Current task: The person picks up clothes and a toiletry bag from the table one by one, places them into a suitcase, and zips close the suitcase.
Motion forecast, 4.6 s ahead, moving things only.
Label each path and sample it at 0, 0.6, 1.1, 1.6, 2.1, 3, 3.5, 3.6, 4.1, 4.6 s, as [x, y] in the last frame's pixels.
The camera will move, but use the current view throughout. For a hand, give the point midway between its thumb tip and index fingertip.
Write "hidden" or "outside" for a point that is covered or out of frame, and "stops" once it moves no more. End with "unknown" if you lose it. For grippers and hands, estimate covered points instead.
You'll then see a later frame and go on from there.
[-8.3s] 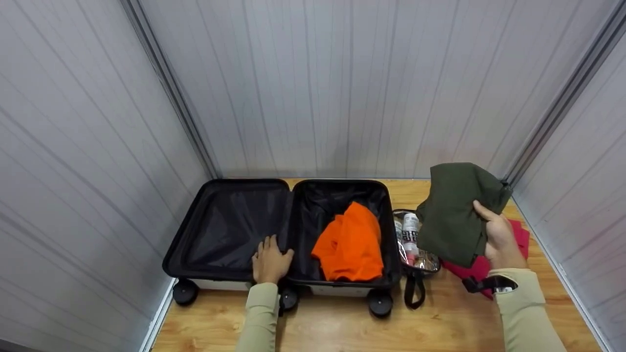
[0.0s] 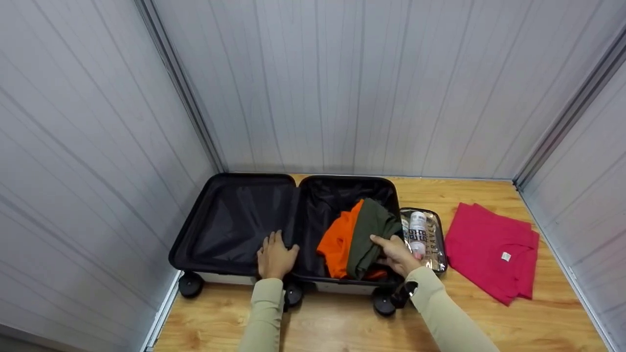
dark green T-shirt: hidden [366, 235] [364, 235] [363, 236] [351, 237] stops

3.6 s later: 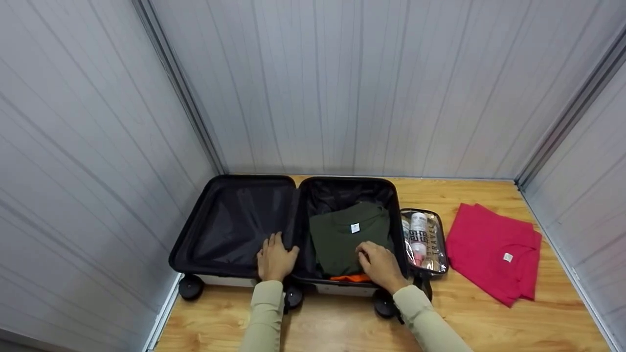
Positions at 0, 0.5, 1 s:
right hand: [355, 251] [373, 248] [397, 246]

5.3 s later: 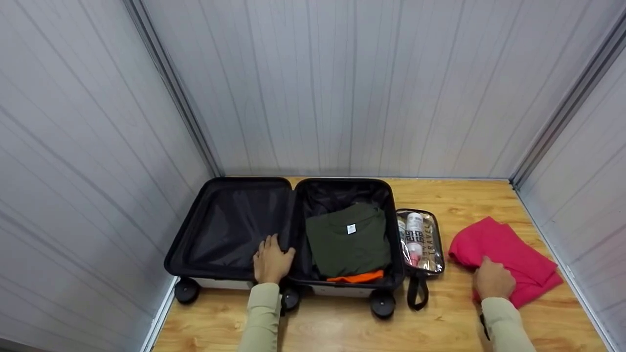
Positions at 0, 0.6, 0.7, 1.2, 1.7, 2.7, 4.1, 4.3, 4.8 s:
bright pink T-shirt: [505, 258] [506, 258] [506, 258] [506, 257] [507, 258] [509, 257] [496, 243] [492, 240] [489, 234]
right hand: [482, 263] [483, 265] [482, 264] [481, 265] [486, 263] [493, 263] [496, 236] [494, 232] [499, 224]

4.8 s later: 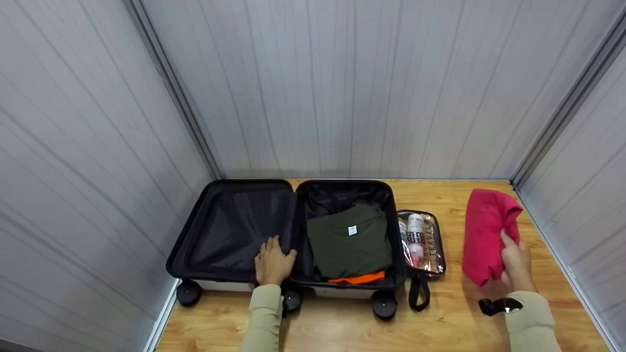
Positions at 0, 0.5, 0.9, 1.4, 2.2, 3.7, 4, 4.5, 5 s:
bright pink T-shirt: [490, 235] [489, 231] [488, 227] [485, 226] [484, 225] [473, 212] [471, 210] [468, 209] [464, 208]
right hand: [500, 225] [500, 221] [500, 217] [499, 218] [499, 215] [488, 200] [486, 199] [482, 198] [479, 197]

